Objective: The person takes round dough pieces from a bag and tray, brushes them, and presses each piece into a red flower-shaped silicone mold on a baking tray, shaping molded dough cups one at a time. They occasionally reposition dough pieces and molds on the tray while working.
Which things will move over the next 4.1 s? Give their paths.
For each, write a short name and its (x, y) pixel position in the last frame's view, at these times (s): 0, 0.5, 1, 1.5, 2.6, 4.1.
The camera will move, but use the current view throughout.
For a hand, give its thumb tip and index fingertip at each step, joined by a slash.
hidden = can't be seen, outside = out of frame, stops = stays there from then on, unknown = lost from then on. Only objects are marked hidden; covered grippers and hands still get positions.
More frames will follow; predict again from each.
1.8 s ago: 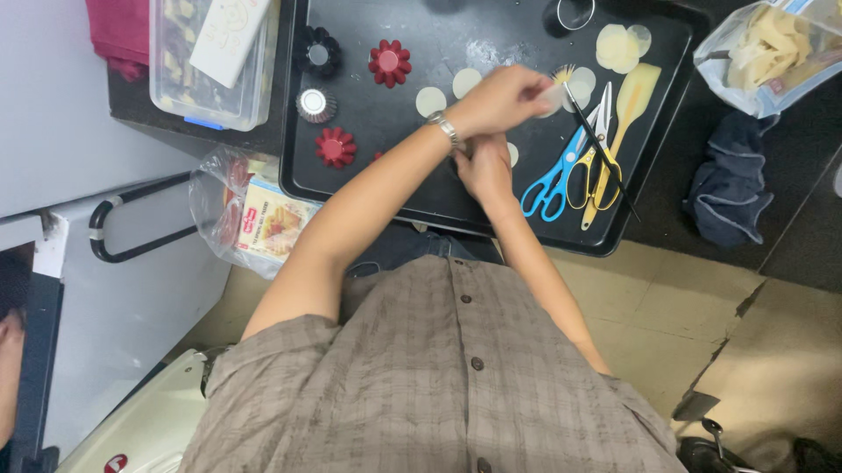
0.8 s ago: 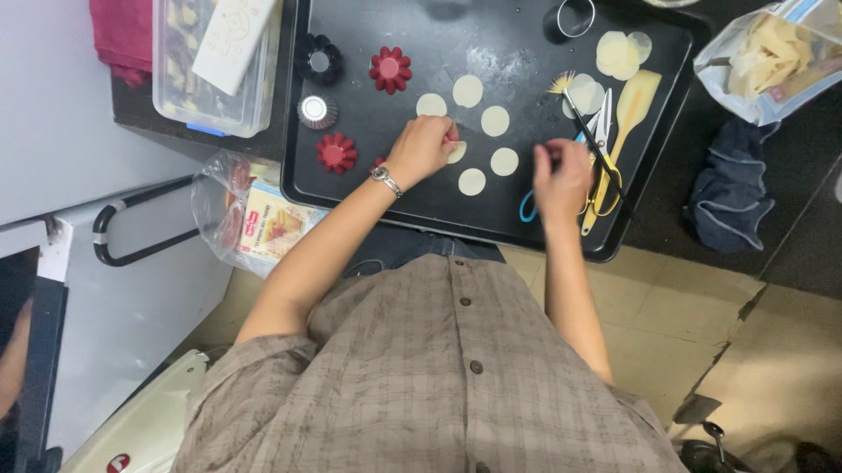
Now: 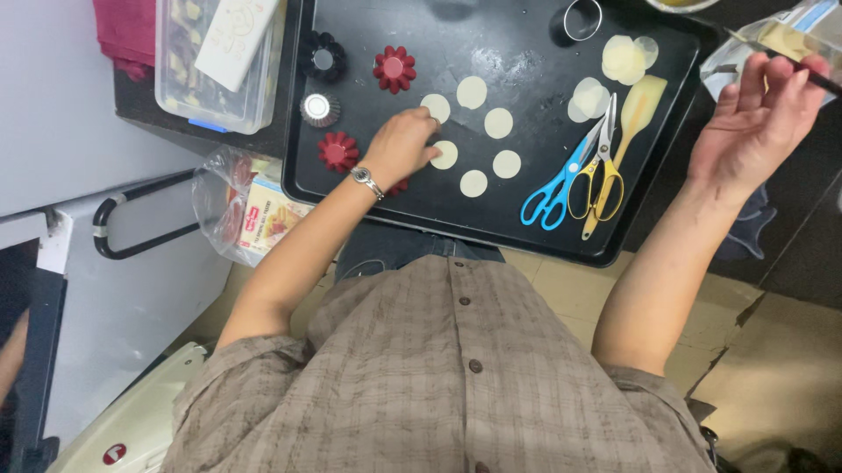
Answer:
black-handled pastry brush: (789, 63) (583, 149) (533, 122) (553, 122) (695, 120) (546, 127)
round dough piece: (443, 155) (469, 157) (472, 163) (487, 162) (446, 152) (446, 152)
left hand: (433, 148)/(431, 134) (458, 154)/(461, 152) (454, 178)/(466, 169) (471, 177)/(476, 169) (472, 95)/(474, 71) (392, 163)/(387, 157)
right hand: (796, 84)/(791, 74) (589, 123)/(567, 143) (489, 159)/(490, 145) (503, 159)/(507, 147) (734, 106)/(695, 114) (520, 115)/(522, 110)

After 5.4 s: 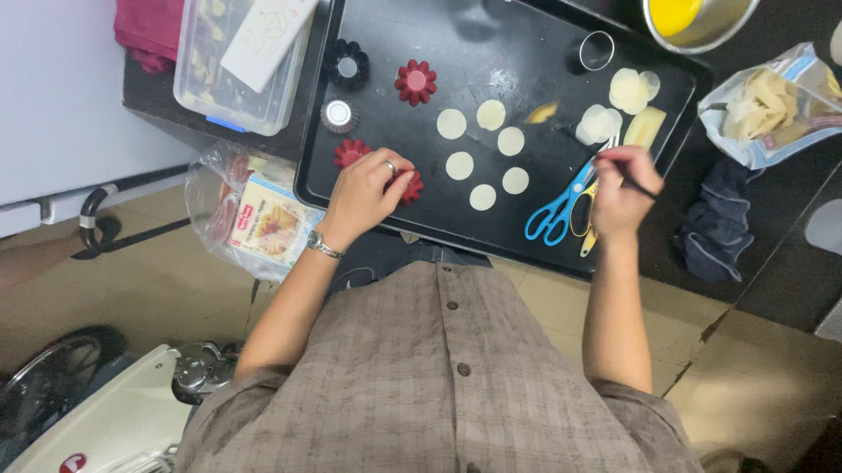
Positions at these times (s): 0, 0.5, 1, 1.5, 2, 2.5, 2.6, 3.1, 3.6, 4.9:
black-handled pastry brush: (603, 158) (576, 200) (527, 184) (515, 222) (545, 246) (547, 232) (552, 233) (575, 251) (755, 76) (585, 232)
left hand: (410, 176)/(407, 172) (425, 185)/(421, 181) (419, 193)/(415, 189) (421, 193)/(417, 188) (424, 196)/(421, 192) (434, 198)/(430, 193) (438, 200)/(433, 196) (443, 202)/(439, 198) (440, 205)/(436, 201) (443, 209)/(438, 204)
right hand: (610, 155)/(609, 154) (557, 186)/(558, 183) (497, 165)/(498, 163) (504, 212)/(505, 208) (520, 229)/(522, 226) (541, 226)/(537, 226) (540, 225)/(539, 227) (556, 227)/(553, 230) (754, 36)/(747, 34) (578, 216)/(575, 217)

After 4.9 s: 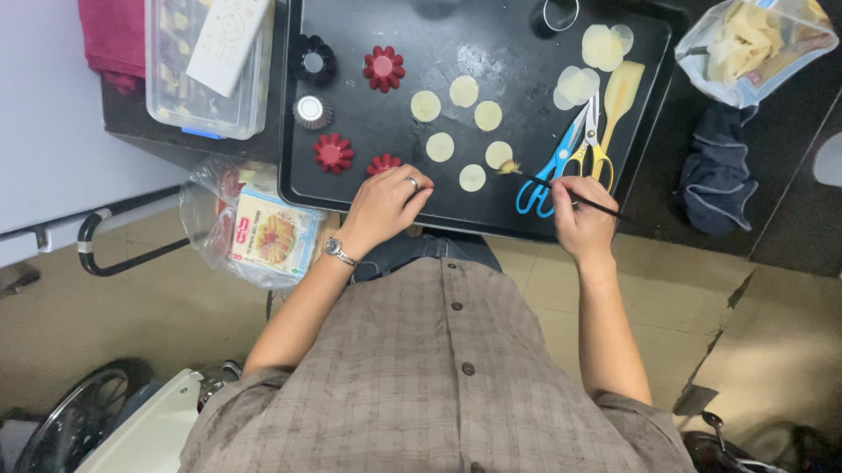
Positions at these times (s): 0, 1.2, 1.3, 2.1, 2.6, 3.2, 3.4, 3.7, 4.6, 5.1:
black-handled pastry brush: (576, 197) (631, 54) (528, 82) (500, 148) (507, 151) (512, 188) (480, 190) (518, 196) outside (562, 171)
round dough piece: (488, 116) (488, 116) (488, 116) (494, 114) (491, 139) stops
round dough piece: (499, 155) (499, 155) (499, 155) (499, 155) (496, 156) (524, 148) stops
left hand: (427, 192)/(422, 188) (424, 100)/(429, 96) (425, 97)/(431, 91) (444, 106)/(439, 94) (465, 88)/(475, 80) (442, 145)/(446, 139) (452, 145)/(456, 137) (438, 157)/(442, 149) (401, 191)/(396, 186) (404, 197)/(399, 192)
right hand: (567, 182)/(564, 183) (620, 58)/(609, 66) (536, 93)/(540, 90) (493, 139)/(497, 131) (497, 163)/(510, 148) (489, 190)/(500, 172) (472, 190)/(478, 171) (478, 188)/(477, 173) outside (561, 165)/(558, 165)

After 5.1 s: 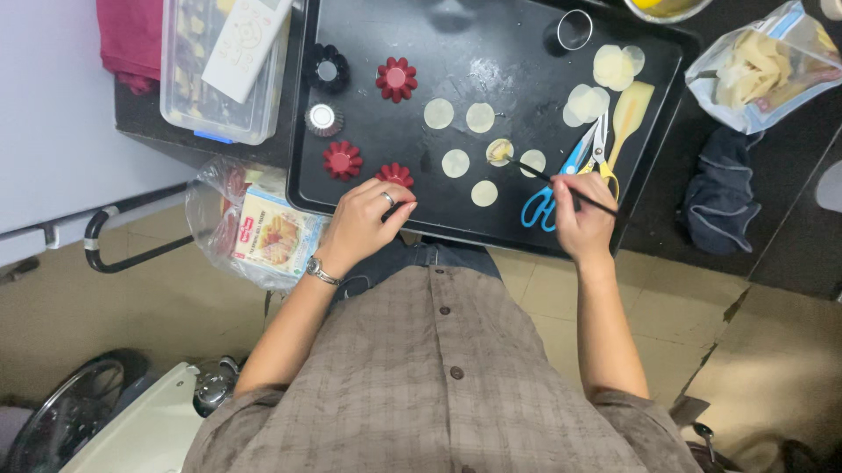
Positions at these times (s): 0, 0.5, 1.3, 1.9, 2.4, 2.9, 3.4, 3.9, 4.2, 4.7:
black-handled pastry brush: (568, 188) (597, 218) (521, 192) (472, 192) (469, 180) (496, 242) (550, 218) (502, 205) (558, 203) (520, 207)
left hand: (412, 207)/(407, 202) (425, 213)/(418, 208) (423, 218)/(417, 213) (413, 218)/(407, 212) (409, 220)/(403, 216) (416, 220)/(410, 216) (422, 221)/(417, 218) stops
right hand: (568, 181)/(564, 181) (577, 202)/(574, 201) (519, 185)/(518, 179) (478, 183)/(477, 175) (474, 178)/(471, 169) (490, 233)/(488, 227) (532, 199)/(527, 195) (499, 192)/(496, 187) (542, 187)/(539, 185) (519, 199)/(516, 196)

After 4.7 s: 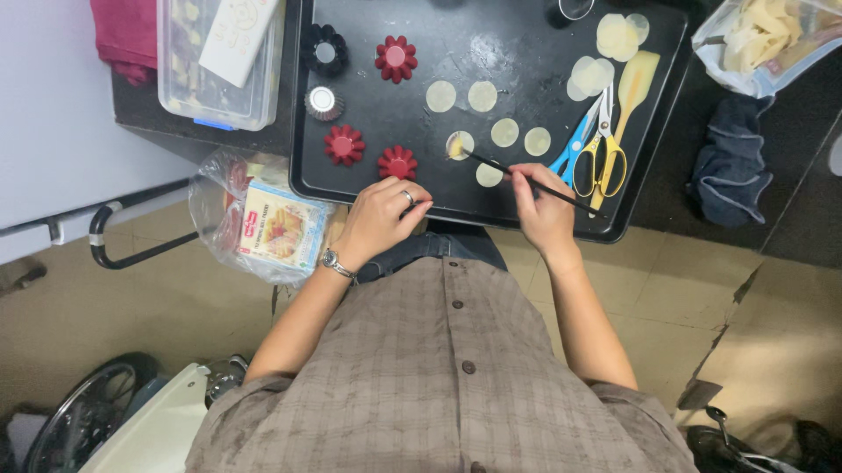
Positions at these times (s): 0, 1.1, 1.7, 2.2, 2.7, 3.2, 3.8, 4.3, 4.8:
black-handled pastry brush: (529, 180) (538, 238) (536, 245) outside (596, 26) hidden hidden hidden hidden
left hand: (428, 205)/(422, 201) (444, 211)/(439, 207) (445, 211)/(439, 209) (407, 213)/(415, 202) (433, 149)/(422, 131) (346, 218)/(340, 199) (35, 322)/(46, 307) outside outside
right hand: (526, 176)/(522, 173) (523, 232)/(522, 226) (525, 241)/(525, 239) outside (364, 71)/(343, 73) (226, 171)/(175, 172) outside outside outside

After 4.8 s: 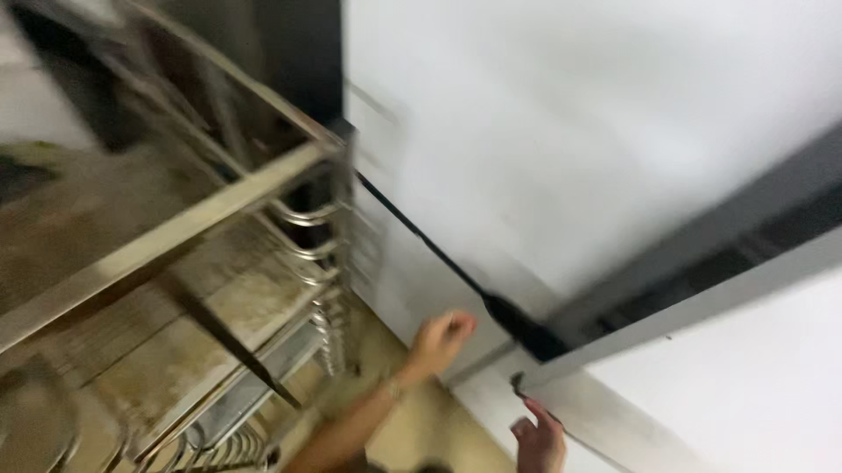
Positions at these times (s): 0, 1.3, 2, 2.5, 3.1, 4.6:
red plastic tub: hidden outside (465, 444) outside outside outside
grey refrigerator door: (724, 374) hidden outside (646, 431) (646, 431) hidden
left hand: (470, 324)/(474, 321) outside (415, 439)/(412, 432) outside outside outside

